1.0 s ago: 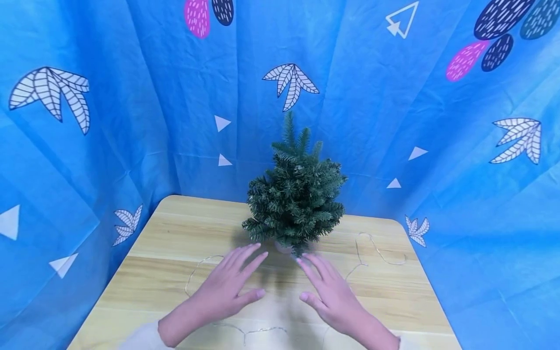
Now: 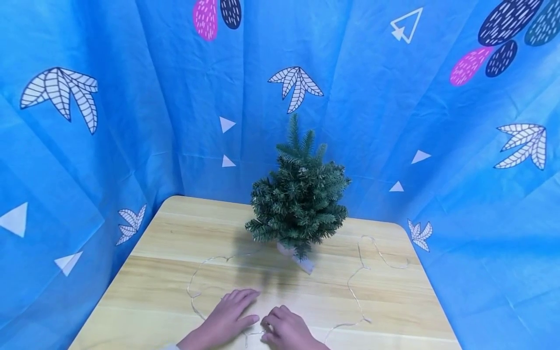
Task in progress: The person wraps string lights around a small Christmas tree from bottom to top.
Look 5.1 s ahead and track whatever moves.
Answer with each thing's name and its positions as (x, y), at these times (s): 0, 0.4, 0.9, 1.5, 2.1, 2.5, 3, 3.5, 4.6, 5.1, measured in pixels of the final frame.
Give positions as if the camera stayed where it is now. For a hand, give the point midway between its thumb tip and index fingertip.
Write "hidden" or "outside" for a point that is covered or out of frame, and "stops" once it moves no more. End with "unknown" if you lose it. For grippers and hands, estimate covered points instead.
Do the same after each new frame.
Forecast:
white wire string lights: (263, 332) (262, 338) (276, 310) (284, 293) (295, 270) (304, 257) (315, 238) (333, 227) (360, 234) (385, 222)
left hand: (255, 306) (258, 313) (257, 318) (276, 298) (263, 279) (256, 270) (244, 251) (243, 228) (292, 217) (376, 224)
right hand: (257, 333) (260, 337) (280, 310) (275, 294) (311, 266) (333, 250) (371, 231) (398, 225) (403, 230) (394, 227)

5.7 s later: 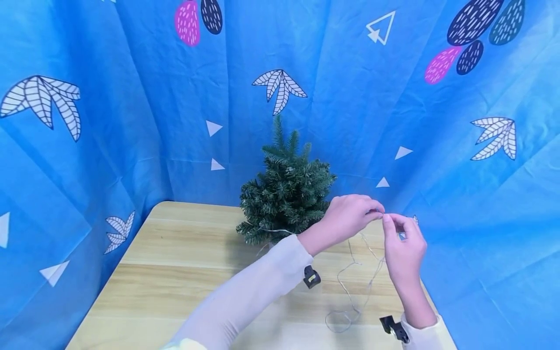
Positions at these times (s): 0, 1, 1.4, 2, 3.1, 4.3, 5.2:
white wire string lights: (376, 219) (383, 186) (370, 172) (347, 174) (348, 188) (349, 144) (314, 153)
left hand: (381, 214) (375, 171) (357, 157) (336, 155) (371, 175) (332, 119) (297, 120)
right hand: (385, 217) (388, 217) (383, 209) (370, 197) (374, 178) (364, 171) (344, 157)

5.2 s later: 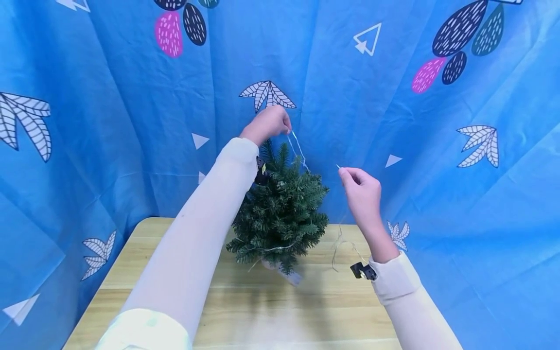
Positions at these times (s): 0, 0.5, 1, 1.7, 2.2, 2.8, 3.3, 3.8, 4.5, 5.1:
white wire string lights: (305, 166) (299, 157) (287, 155) (294, 209) (309, 222) (301, 228) (299, 230) (299, 230) (292, 229) (245, 230)
left hand: (287, 132) (275, 127) (268, 124) (258, 135) (253, 146) (244, 159) (246, 170) (245, 177) (226, 221) (213, 222)
right hand: (337, 171) (323, 156) (301, 124) (243, 140) (221, 185) (214, 209) (219, 226) (227, 224) (225, 221) (252, 236)

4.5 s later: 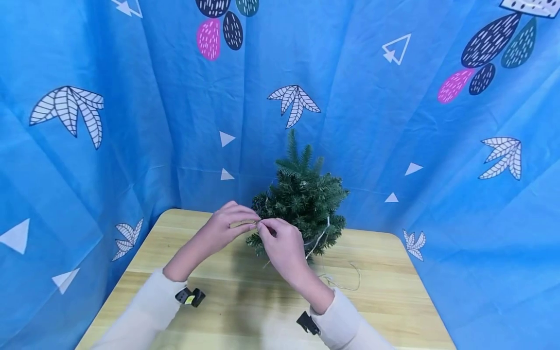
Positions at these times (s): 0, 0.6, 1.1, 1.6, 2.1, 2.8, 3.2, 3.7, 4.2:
white wire string lights: (321, 234) (273, 234) (294, 223) (300, 232) (310, 232) (326, 234) (361, 227) (319, 231) (401, 218)
left hand: (253, 225) (238, 225) (239, 227) (242, 229) (261, 232) (292, 237) (355, 228) (393, 221) (397, 217)
right hand: (253, 224) (281, 241) (325, 228) (355, 239) (390, 238) (402, 232) (406, 222) (399, 221) (400, 226)

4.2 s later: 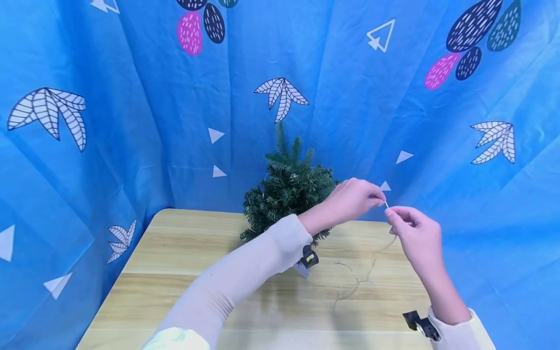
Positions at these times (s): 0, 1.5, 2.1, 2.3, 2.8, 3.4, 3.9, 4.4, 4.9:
white wire string lights: (386, 204) (345, 193) (338, 206) (339, 210) (340, 210) (338, 203) (330, 200) (326, 200) (320, 211)
left hand: (382, 203) (362, 168) (355, 163) (366, 169) (382, 172) (356, 144) (325, 127) (302, 119) (284, 120)
right hand: (384, 211) (383, 219) (402, 189) (394, 185) (378, 175) (369, 184) (350, 182) (334, 170) (308, 161)

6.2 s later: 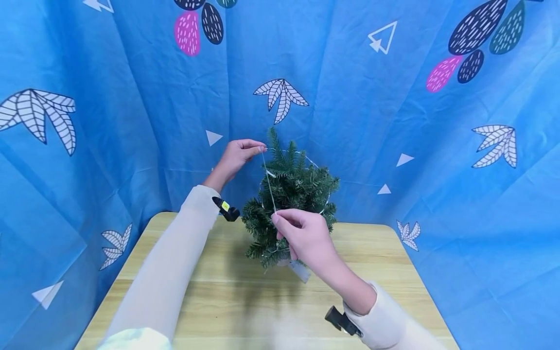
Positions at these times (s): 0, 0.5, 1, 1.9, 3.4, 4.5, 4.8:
white wire string lights: (271, 194) (274, 202) (272, 206) (277, 212) (294, 235) (305, 232) (312, 224)
left hand: (260, 146) (261, 157) (257, 154) (260, 165) (285, 235) (288, 236) (293, 236)
right hand: (268, 218) (275, 235) (272, 243) (281, 252) (297, 252) (346, 234) (353, 200)

